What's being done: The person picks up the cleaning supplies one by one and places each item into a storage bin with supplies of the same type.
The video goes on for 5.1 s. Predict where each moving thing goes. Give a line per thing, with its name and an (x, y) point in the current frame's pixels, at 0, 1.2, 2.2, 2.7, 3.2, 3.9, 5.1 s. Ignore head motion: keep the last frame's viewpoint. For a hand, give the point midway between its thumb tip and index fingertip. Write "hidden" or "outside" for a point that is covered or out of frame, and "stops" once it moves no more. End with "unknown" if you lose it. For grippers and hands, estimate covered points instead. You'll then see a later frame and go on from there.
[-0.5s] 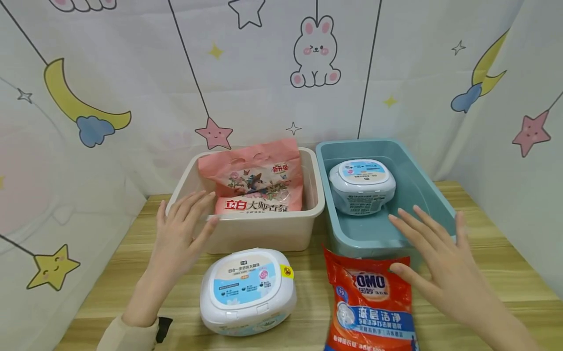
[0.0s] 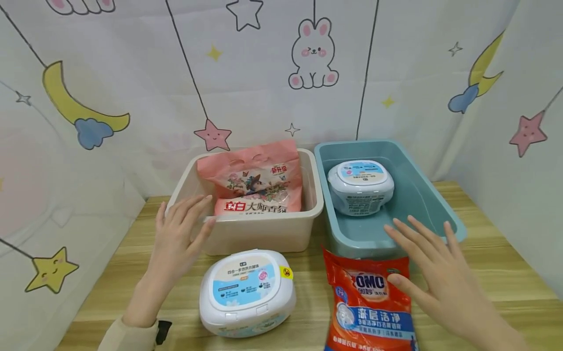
right hand: (377, 252) (380, 274) (375, 303) (369, 311) (365, 321) (363, 326) (357, 336)

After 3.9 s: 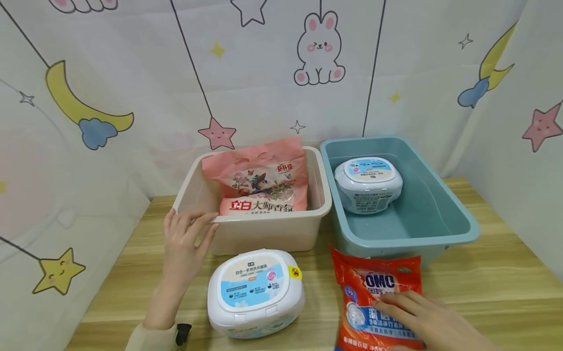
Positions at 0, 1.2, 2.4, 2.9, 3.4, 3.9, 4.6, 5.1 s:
right hand: (374, 327) (368, 337) (367, 335) (366, 336) (368, 339) (368, 342) (370, 345) (370, 338)

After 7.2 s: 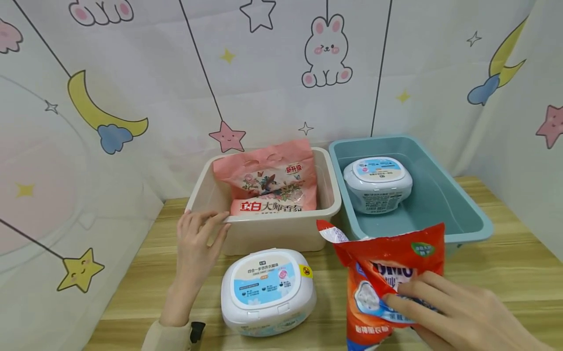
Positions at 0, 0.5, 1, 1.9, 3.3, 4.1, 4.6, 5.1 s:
red OMO detergent bag: (392, 285) (387, 278) (383, 264) (364, 231) (319, 178) (300, 156) (292, 150) (286, 148)
right hand: (386, 319) (380, 316) (379, 300) (363, 260) (317, 203) (296, 177) (285, 169) (277, 164)

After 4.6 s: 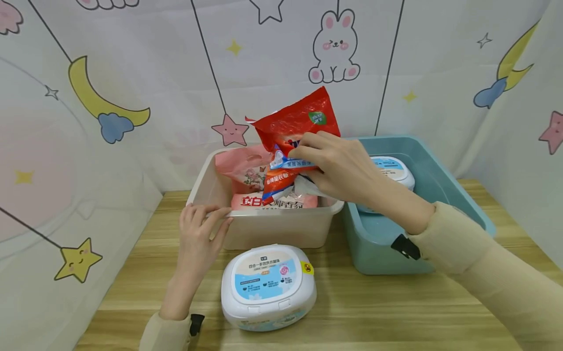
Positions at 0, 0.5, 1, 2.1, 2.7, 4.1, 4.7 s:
red OMO detergent bag: (298, 146) (292, 144) (291, 151) (288, 171) (290, 178) (291, 188) (290, 189)
right hand: (291, 165) (282, 160) (280, 162) (276, 177) (279, 182) (287, 199) (287, 197)

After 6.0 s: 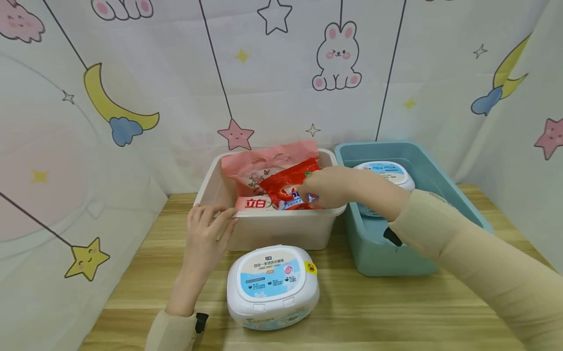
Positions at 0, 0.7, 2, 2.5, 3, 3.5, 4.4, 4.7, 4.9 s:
left hand: (234, 215) (233, 215) (244, 224) (251, 233) (259, 239) (268, 248) (276, 257) (279, 259) (281, 260)
right hand: (304, 209) (317, 216) (346, 212) (363, 211) (388, 214) (411, 211) (446, 206) (455, 205) (460, 204)

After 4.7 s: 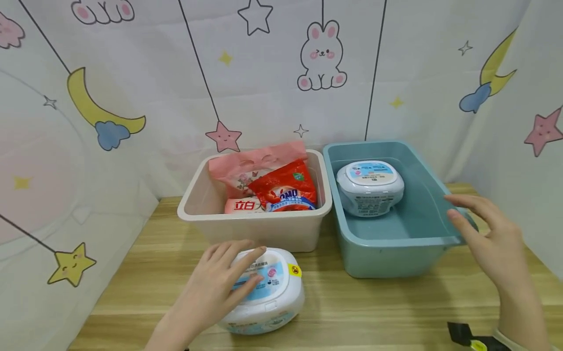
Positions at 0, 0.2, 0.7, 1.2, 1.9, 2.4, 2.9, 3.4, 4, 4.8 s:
left hand: (261, 262) (263, 263) (269, 263) (274, 264) (279, 282) (279, 289) stops
right hand: (439, 204) (444, 203) (456, 201) (459, 203) (454, 209) stops

